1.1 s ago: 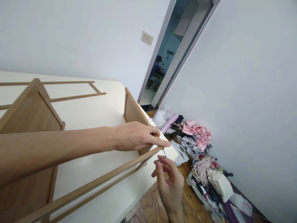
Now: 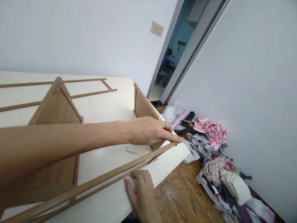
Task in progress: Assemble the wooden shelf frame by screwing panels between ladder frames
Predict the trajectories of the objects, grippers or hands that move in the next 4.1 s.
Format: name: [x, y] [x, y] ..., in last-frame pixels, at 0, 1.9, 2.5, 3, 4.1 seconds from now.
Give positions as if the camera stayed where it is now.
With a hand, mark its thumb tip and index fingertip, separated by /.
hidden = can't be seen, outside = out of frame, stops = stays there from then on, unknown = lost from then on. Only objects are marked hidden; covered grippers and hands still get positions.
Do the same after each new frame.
wooden shelf assembly (ladder frame with three panels): [53, 121] [54, 116] [55, 119] [57, 118] [60, 117]
small metal hex key: [131, 151] hidden [153, 172] [179, 155] [178, 150]
right hand: [131, 178]/[131, 177] [122, 136]/[127, 129] [157, 176]/[152, 178] [181, 155]/[178, 153] [180, 156]/[178, 154]

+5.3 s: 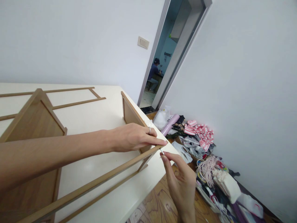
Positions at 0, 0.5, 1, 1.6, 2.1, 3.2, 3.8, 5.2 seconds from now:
small metal hex key: [162, 153] [157, 160] [157, 159] [161, 154] [160, 156] [168, 152] stops
left hand: [149, 141]/[165, 144] [148, 141]/[165, 144] [149, 142]/[166, 144] [150, 143]/[166, 143] [149, 142]/[165, 144] [155, 143]/[156, 144] stops
right hand: [164, 158]/[161, 155] [160, 160]/[159, 153] [157, 164]/[155, 156] [152, 161]/[157, 156] [158, 156]/[157, 152] [176, 145]/[172, 142] [178, 143]/[173, 145] [164, 151]/[171, 142]

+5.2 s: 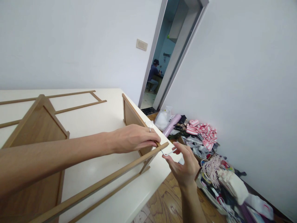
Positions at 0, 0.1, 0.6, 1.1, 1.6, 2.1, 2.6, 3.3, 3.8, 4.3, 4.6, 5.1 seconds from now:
wooden shelf assembly (ladder frame with three panels): [37, 135] [37, 135] [37, 136] [38, 135] [39, 135] [41, 136] [14, 186] [14, 186] [14, 186] [14, 181] [30, 169] [27, 171]
small metal hex key: [169, 153] [169, 153] [169, 153] [170, 153] [170, 151] [180, 173] [169, 179] [115, 211] outside outside [121, 217] [152, 166]
left hand: [155, 143]/[157, 145] [155, 143]/[158, 146] [154, 143]/[158, 145] [154, 144]/[159, 144] [152, 144]/[160, 144] [153, 144]/[158, 145] [126, 154]/[138, 147] unknown
right hand: [165, 152]/[172, 142] [164, 152]/[172, 143] [164, 152]/[172, 145] [168, 151]/[172, 145] [173, 142]/[174, 141] [185, 160]/[179, 160] [173, 173]/[166, 169] [116, 218]/[121, 205] outside/[104, 212] outside outside/[116, 201] [148, 168]/[148, 161]

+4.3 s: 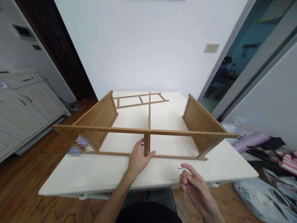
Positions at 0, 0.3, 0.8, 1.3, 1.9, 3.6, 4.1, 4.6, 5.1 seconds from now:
wooden shelf assembly (ladder frame with three panels): [148, 125] [148, 125] [147, 125] [148, 124] [149, 126] [150, 124] hidden hidden [149, 99]
small metal hex key: [184, 170] [188, 170] [213, 160] hidden hidden [212, 160] [201, 125] [192, 97] [188, 115]
left hand: [150, 150]/[143, 139] [147, 147]/[145, 147] [147, 148]/[143, 150] [146, 148]/[144, 151] [149, 148]/[145, 149] [113, 135]/[112, 130] unknown
right hand: [188, 173]/[181, 165] [191, 171]/[184, 162] [209, 158]/[208, 156] [197, 153]/[197, 156] [198, 153]/[202, 154] [209, 159]/[211, 163] unknown

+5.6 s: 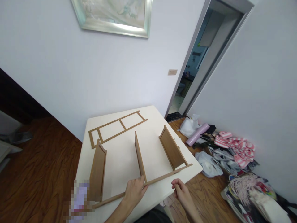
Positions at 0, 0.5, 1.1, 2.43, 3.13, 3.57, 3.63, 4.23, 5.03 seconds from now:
wooden shelf assembly (ladder frame with three panels): [140, 159] [141, 156] [141, 156] [141, 158] [141, 149] [143, 149] [144, 149] [149, 155] [147, 159]
left hand: [146, 187]/[143, 182] [146, 173]/[143, 174] [148, 182]/[144, 178] [149, 183]/[145, 183] [145, 152]/[138, 155] [145, 138]/[137, 143] [145, 138]/[137, 143] [146, 133]/[137, 139] [146, 134]/[142, 134]
right hand: [173, 181]/[173, 183] [174, 179]/[174, 183] [178, 164]/[178, 167] [178, 146]/[181, 146] [182, 136]/[183, 136] unknown

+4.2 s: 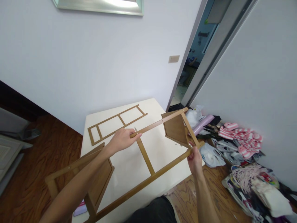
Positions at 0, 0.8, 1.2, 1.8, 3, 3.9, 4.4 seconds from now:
wooden shelf assembly (ladder frame with three panels): [145, 155] [143, 159] [142, 156] [138, 147] [140, 144] [141, 148] [145, 158]
left hand: [140, 133]/[130, 140] [141, 135]/[137, 133] [141, 131]/[138, 133] [133, 126]/[132, 124] [102, 191]/[93, 190] [77, 171]/[81, 180] [86, 163]/[83, 169]
right hand: [193, 146]/[188, 144] [194, 152]/[193, 153] [191, 149]/[191, 151] [182, 138]/[184, 137] [176, 140]/[178, 139] [178, 134]/[182, 137] [177, 130]/[179, 127]

